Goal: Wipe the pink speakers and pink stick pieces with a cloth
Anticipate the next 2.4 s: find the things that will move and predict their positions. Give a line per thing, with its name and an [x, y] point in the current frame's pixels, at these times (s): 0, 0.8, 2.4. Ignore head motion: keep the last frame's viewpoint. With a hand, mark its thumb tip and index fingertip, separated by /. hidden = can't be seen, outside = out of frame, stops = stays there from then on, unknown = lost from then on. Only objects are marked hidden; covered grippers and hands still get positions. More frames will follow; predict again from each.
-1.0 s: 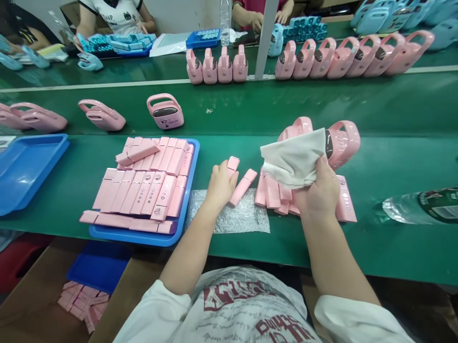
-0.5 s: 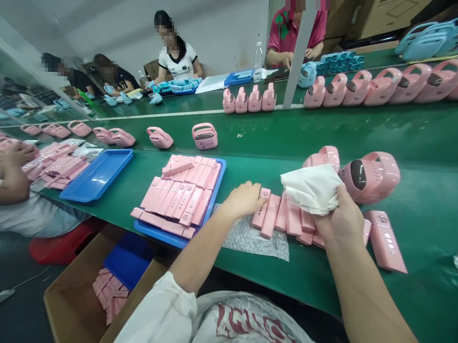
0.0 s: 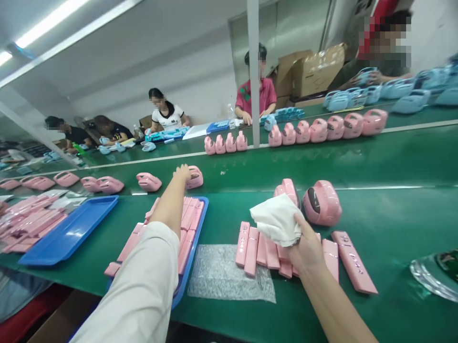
white wiping cloth: [276, 219] [276, 221] [212, 272]
pink speaker with handle: [193, 177] [202, 247] [196, 284]
left hand: [196, 172]/[192, 167] [207, 224]/[194, 227] [195, 274]/[205, 283]
right hand: [292, 210]/[283, 204] [289, 217]/[280, 207] [219, 320]/[202, 287]

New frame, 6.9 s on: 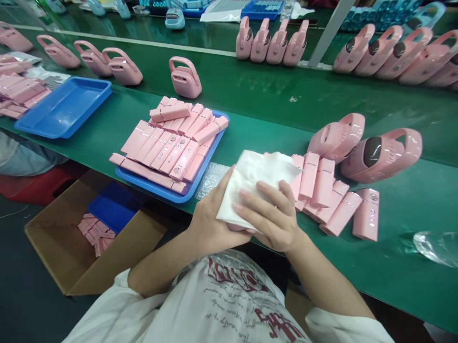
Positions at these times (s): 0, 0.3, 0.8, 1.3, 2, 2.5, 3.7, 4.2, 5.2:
white wiping cloth: [254, 183] [293, 166] [290, 161] [247, 179] [259, 190] [255, 191] [262, 194] [279, 183] [274, 170]
pink speaker with handle: hidden [257, 190] hidden [268, 149] [260, 63] [246, 69] [277, 67] stops
pink speaker with handle: [185, 78] [185, 78] [185, 78] [185, 78] [185, 78] [185, 78] [204, 66] [214, 57] [257, 196]
left hand: [253, 234]/[237, 172] [224, 203]/[228, 165] [225, 161]/[242, 163] [231, 144]/[253, 163] [260, 81]/[249, 61] [251, 79]/[240, 56] [233, 61]/[228, 49] [201, 29]/[214, 26] [242, 181]/[260, 182]
right hand: [249, 226]/[236, 211] [322, 166]/[297, 152] [294, 177]/[284, 152] [242, 216]/[226, 200] [274, 194]/[257, 183] [267, 196]/[255, 186] [279, 187]/[256, 183] [314, 159]/[290, 159] [280, 202]/[271, 174]

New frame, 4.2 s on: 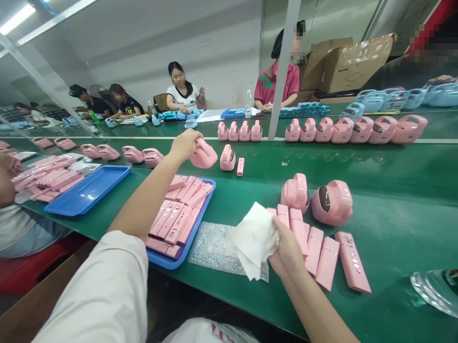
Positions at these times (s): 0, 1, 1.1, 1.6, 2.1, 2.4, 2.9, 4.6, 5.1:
white wiping cloth: [254, 238] [239, 229] [237, 238] [245, 226] [252, 217] [253, 223] [242, 222] [256, 224] [257, 221]
pink speaker with handle: [203, 153] [231, 253] [225, 251] [231, 253] [233, 246] [232, 245] [226, 243] [233, 253] [238, 268]
left hand: [193, 144]/[201, 141] [216, 240]/[225, 240] [219, 245]/[228, 243] [211, 237]/[210, 233] [199, 220]/[208, 207] [206, 237]/[224, 223] [219, 238]/[223, 229] [198, 230]/[223, 219] [208, 226]/[232, 236]
right hand: [272, 215]/[259, 216] [248, 256]/[234, 233] [246, 267]/[229, 246] [250, 249]/[230, 228] [246, 255]/[245, 225] [244, 257]/[245, 222] [246, 256]/[238, 232] [267, 240]/[243, 216] unknown

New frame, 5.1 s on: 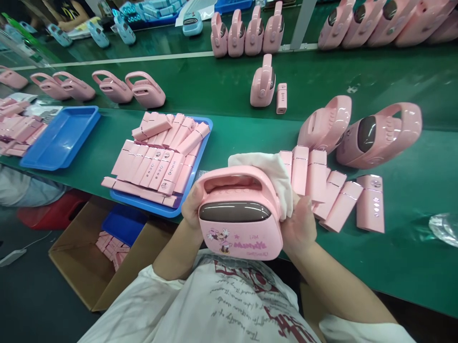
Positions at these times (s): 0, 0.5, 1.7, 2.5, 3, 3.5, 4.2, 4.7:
white wiping cloth: [270, 169] [270, 164] [237, 183] [215, 211] [212, 224] [213, 216] [215, 212] [215, 209]
pink speaker with handle: [239, 214] [243, 208] hidden [230, 178] [212, 79] [192, 66] [217, 75] [206, 65]
left hand: [196, 181]/[232, 190] [214, 169]/[239, 184] unknown

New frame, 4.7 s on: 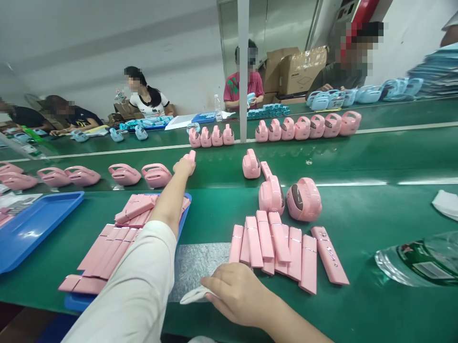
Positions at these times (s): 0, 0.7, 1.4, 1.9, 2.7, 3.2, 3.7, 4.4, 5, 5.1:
white wiping cloth: [196, 294] [197, 296] [196, 299] [206, 295] [241, 237] [219, 249] [199, 259] [200, 261] [226, 244] [228, 243]
pink speaker with handle: [188, 162] [191, 172] stops
pink speaker with handle: [157, 175] [157, 175] [157, 175] [159, 177] [160, 251] [194, 278] [179, 259] [183, 259] [192, 266] [193, 264]
pink stick piece: [235, 244] [235, 244] [206, 178] [204, 185] stops
left hand: [194, 165]/[189, 162] [241, 222]/[250, 210] [207, 182]/[202, 179] [182, 165]/[175, 159] [171, 216]/[182, 209] [190, 271]/[203, 256] [181, 266]/[190, 241] [183, 261]/[192, 245] [175, 270]/[190, 266] [171, 267]/[183, 279]
right hand: [206, 295]/[201, 285] [207, 295]/[203, 284] [205, 300]/[199, 291] [213, 281]/[204, 286] [248, 231]/[246, 224] [217, 259]/[210, 245] [206, 292]/[191, 268] [206, 290]/[190, 267] [231, 240]/[227, 241] [233, 238]/[228, 241]

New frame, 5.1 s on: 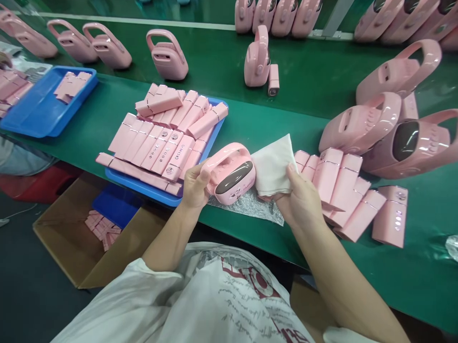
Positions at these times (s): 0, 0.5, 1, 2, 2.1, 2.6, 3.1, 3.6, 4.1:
white wiping cloth: [274, 166] [288, 170] [273, 174] [243, 183] [242, 185] [300, 163] [289, 172] [268, 188] [291, 158]
pink speaker with handle: [230, 174] [233, 194] [230, 198] [224, 165] [233, 160] [240, 167] [249, 178] [233, 159] [260, 184]
left hand: [204, 169]/[213, 186] [184, 182]/[197, 211] [180, 156]/[194, 195] [207, 147]/[231, 144] [198, 142]/[224, 139] [202, 152]/[220, 144] [217, 154]/[235, 144] [203, 144]/[218, 131] [241, 157]/[245, 167]
right hand: [288, 161]/[273, 164] [304, 181]/[266, 174] unknown

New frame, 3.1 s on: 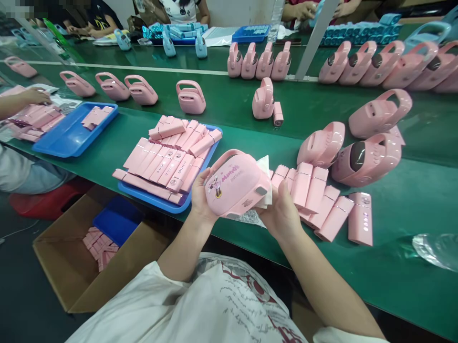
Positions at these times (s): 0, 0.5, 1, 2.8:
white wiping cloth: [264, 179] [252, 193] [265, 169] hidden
pink speaker with handle: [236, 185] [225, 172] [243, 188] [237, 106]
left hand: [212, 168]/[226, 160] [201, 160]/[214, 151] [228, 168]/[232, 176] unknown
right hand: [282, 177]/[246, 177] [270, 176]/[240, 180] [261, 185]/[257, 161] [241, 92]/[245, 95]

